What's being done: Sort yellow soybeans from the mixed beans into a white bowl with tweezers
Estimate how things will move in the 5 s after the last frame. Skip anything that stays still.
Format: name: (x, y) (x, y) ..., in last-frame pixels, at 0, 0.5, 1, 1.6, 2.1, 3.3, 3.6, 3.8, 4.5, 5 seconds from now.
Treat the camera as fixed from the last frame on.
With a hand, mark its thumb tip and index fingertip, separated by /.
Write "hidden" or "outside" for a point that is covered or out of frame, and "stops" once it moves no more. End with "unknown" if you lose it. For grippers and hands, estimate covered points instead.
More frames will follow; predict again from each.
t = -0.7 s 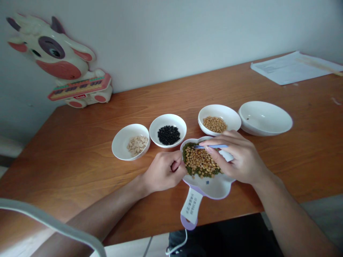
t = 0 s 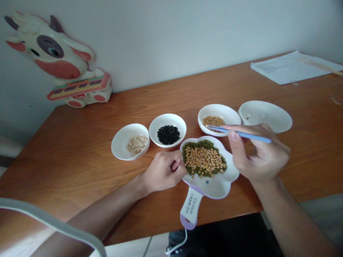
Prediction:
blue tweezers: (240, 133) (214, 148) (210, 148) (254, 128) (212, 149) stops
right hand: (228, 136)/(222, 127) (208, 148)/(202, 146) (205, 149)/(197, 148) (239, 131)/(235, 119) (206, 151)/(199, 149) (205, 152)/(198, 151) (208, 151)/(200, 149) (207, 151)/(197, 149) stops

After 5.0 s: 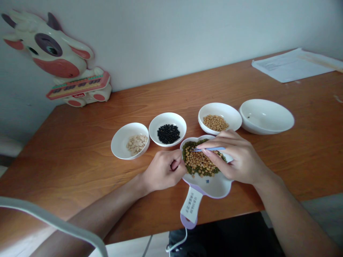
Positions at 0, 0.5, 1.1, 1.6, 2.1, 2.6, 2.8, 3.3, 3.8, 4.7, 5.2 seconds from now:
blue tweezers: (212, 149) (212, 149) (211, 149) (209, 152) (209, 152) (210, 152) (210, 152) (241, 128) (209, 152) (236, 131) (212, 147)
right hand: (206, 151)/(197, 150) (207, 151)/(198, 149) (206, 151)/(198, 150) (204, 153)/(196, 149) (203, 153)/(196, 151) (204, 153)/(195, 151) (205, 153)/(196, 151) (230, 133)/(225, 121) (205, 152)/(197, 151) (227, 135)/(220, 124) (207, 148)/(200, 144)

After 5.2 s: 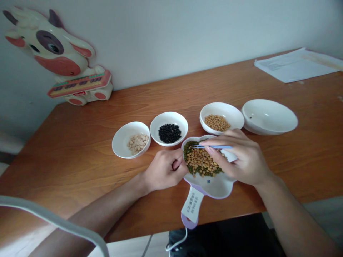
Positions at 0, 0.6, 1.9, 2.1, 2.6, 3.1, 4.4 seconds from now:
blue tweezers: (214, 147) (210, 148) (212, 147) (212, 147) (212, 147) (256, 129) (216, 174)
left hand: (182, 164)/(172, 168) (182, 163)/(173, 168) (183, 164)/(173, 168) (183, 164)/(173, 168) (182, 164)/(173, 168) (182, 164)/(173, 168) (185, 155)/(176, 169)
right hand: (209, 148)/(202, 144) (206, 149)/(199, 148) (208, 148)/(200, 146) (208, 148)/(200, 146) (207, 148)/(199, 146) (241, 131)/(237, 118) (211, 173)/(202, 166)

